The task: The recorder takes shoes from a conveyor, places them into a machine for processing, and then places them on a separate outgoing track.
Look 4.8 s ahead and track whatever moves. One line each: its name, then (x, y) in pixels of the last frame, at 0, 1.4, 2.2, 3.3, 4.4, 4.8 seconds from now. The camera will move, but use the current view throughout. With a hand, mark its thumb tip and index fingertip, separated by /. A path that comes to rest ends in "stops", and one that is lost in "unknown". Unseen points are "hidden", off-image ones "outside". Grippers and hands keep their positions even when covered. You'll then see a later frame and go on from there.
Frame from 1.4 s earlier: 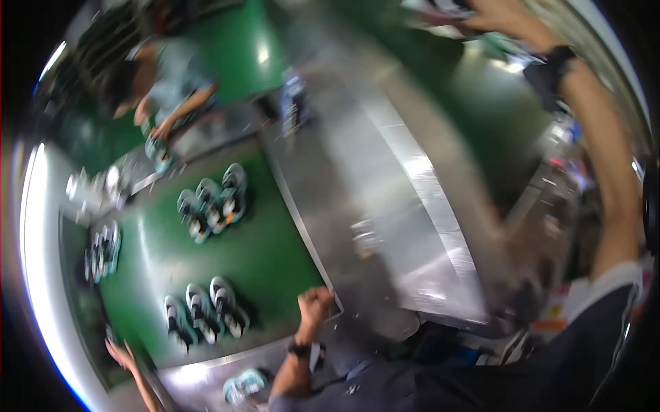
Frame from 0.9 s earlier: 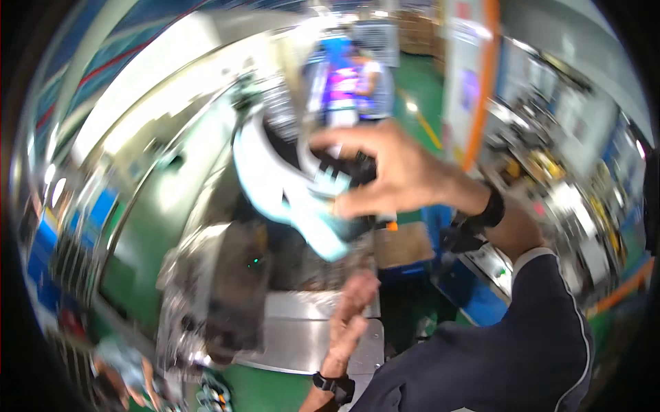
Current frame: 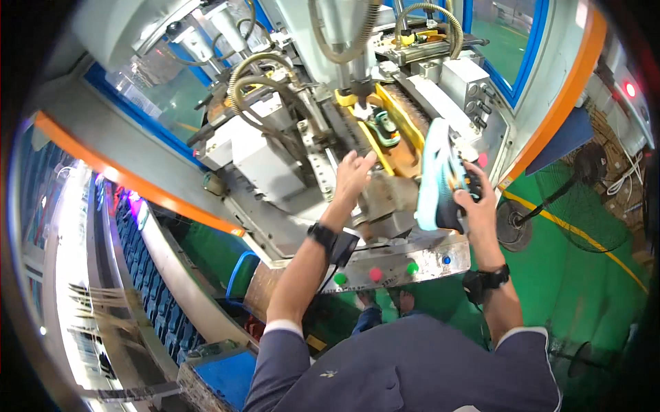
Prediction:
teal and black sneaker: (443, 177) (337, 145) hidden hidden hidden hidden
teal and black sneaker: (384, 126) (284, 348) outside outside stops
teal and black sneaker: hidden hidden hidden outside (354, 223) (464, 155)
teal and black sneaker: hidden hidden hidden hidden (399, 123) (363, 115)
left hand: (372, 154)/(356, 153) (321, 361)/(309, 357) outside outside (348, 236)/(327, 209) (379, 127)/(350, 126)
right hand: (457, 192)/(463, 166) (328, 247)/(325, 245) (156, 380)/(153, 382) (128, 411)/outside (378, 238)/(378, 200) (480, 170)/(485, 145)

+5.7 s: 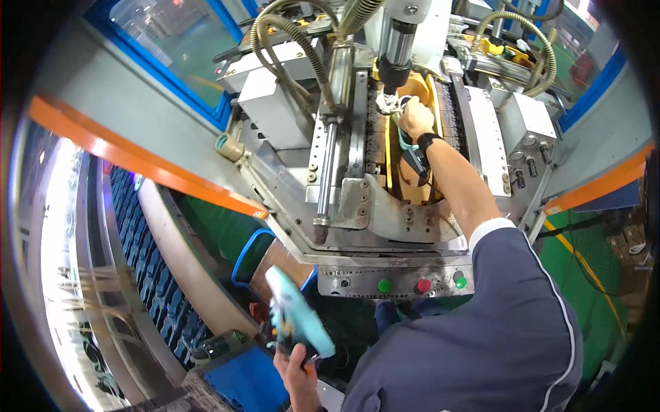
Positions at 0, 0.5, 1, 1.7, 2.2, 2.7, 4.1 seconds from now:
teal and black sneaker: (297, 314) (328, 388) outside outside outside hidden hidden
teal and black sneaker: hidden hidden hidden outside outside outside (582, 159)
left hand: (300, 346)/(291, 328) (344, 386)/(340, 377) outside outside outside outside (463, 121)/(447, 116)
right hand: (406, 113)/(414, 104) (368, 270)/(367, 267) (343, 256)/(339, 253) unknown

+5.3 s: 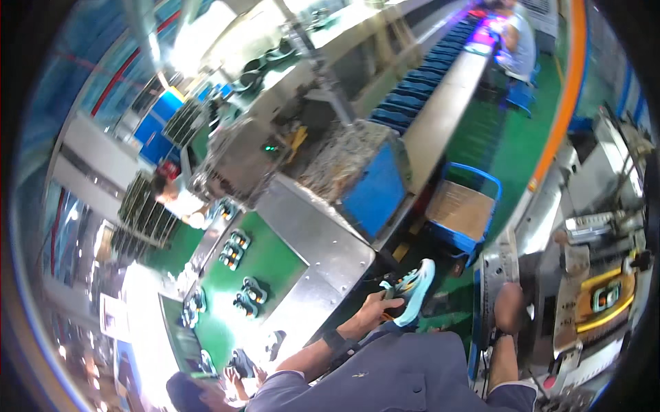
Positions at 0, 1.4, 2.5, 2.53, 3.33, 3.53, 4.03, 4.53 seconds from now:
teal and black sneaker: (409, 293) (267, 279) hidden hidden hidden hidden hidden (260, 321)
teal and black sneaker: hidden (226, 106) (567, 401) (566, 410) hidden hidden hidden hidden
teal and black sneaker: hidden hidden hidden hidden hidden hidden (497, 317) (399, 370)
left hand: (402, 299)/(403, 295) (282, 292)/(272, 297) (573, 378)/(570, 377) (579, 380)/(577, 381) unknown
right hand: (505, 289)/(506, 286) (237, 94)/(231, 90) (546, 410)/(568, 406) unknown

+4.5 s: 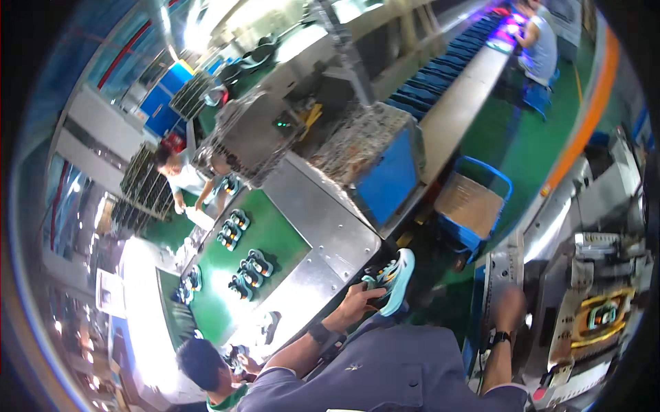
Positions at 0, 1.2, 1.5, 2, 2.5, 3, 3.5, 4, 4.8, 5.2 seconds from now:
teal and black sneaker: hidden hidden hidden hidden hidden hidden hidden (506, 285) (335, 303) (278, 252)
teal and black sneaker: (390, 282) (235, 231) stops
teal and black sneaker: hidden (232, 83) (211, 81) (318, 208) (566, 408) hidden hidden (607, 345) hidden hidden
left hand: (384, 290)/(386, 286) (280, 216)/(275, 216) (307, 224)/(310, 233) (340, 188)/(392, 211) (561, 397)/(578, 374) (586, 375)/(596, 349) (587, 358)/(587, 354) (452, 305)/(464, 288) (334, 310)/(338, 309) (282, 254)/(284, 254)
right hand: (510, 294)/(510, 290) (237, 86)/(242, 76) (230, 74)/(219, 62) (376, 179)/(340, 145) (545, 411)/(563, 408) unknown

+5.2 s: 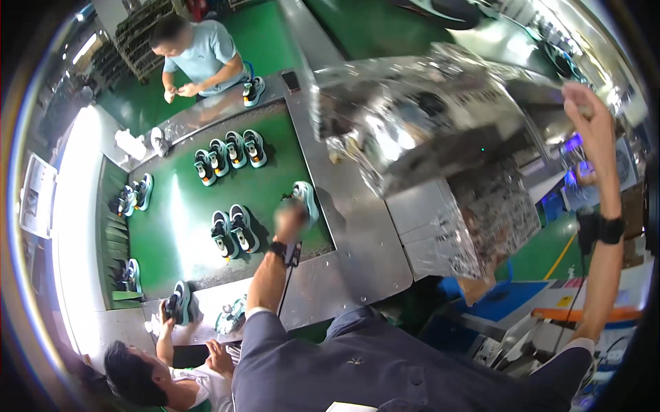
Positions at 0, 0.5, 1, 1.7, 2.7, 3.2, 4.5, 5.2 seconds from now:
teal and black sneaker: (301, 204) (235, 182) stops
teal and black sneaker: (445, 10) (446, 16) (595, 140) (522, 365) (514, 387) outside outside (492, 404)
left hand: (302, 207)/(301, 206) (287, 177)/(278, 174) (434, 222)/(465, 255) (522, 365)/(523, 364) (506, 401)/(509, 380) (509, 406)/(500, 408) outside/(522, 411) unknown
right hand: (569, 102)/(566, 86) (442, 8)/(444, 0) (577, 155)/(629, 129) (481, 396)/(483, 395) (489, 391)/(490, 391) unknown

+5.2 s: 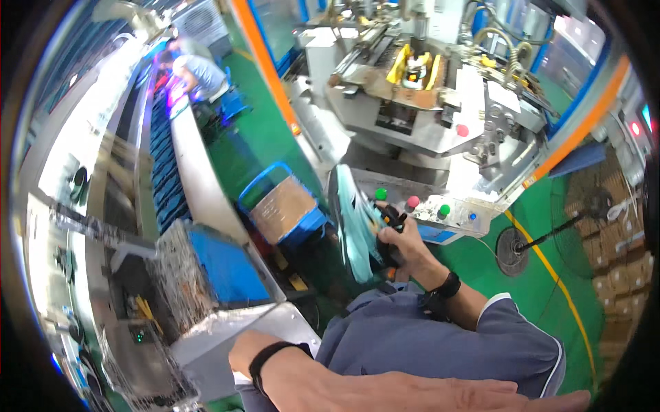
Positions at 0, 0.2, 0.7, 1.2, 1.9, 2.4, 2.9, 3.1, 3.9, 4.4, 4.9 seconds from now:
teal and black sneaker: hidden hidden hidden (542, 75) (440, 101) (433, 120) (386, 218) (402, 251) outside outside outside
teal and black sneaker: (361, 225) (366, 234) (419, 200) (513, 162) (539, 142) (449, 107) (448, 99) (448, 99) hidden hidden hidden
left hand: outside outside outside/(590, 373) (562, 230)/(574, 185) (445, 114)/(434, 108) (415, 162)/(401, 154) (388, 260)/(372, 257) (405, 276)/(393, 274) outside outside outside
right hand: (378, 234)/(374, 209) (381, 243)/(379, 218) (438, 216)/(430, 197) (521, 177)/(520, 166) (547, 147)/(551, 141) (448, 95)/(454, 98) (419, 160)/(416, 158) (402, 198)/(398, 197) (116, 321)/(107, 322) unknown

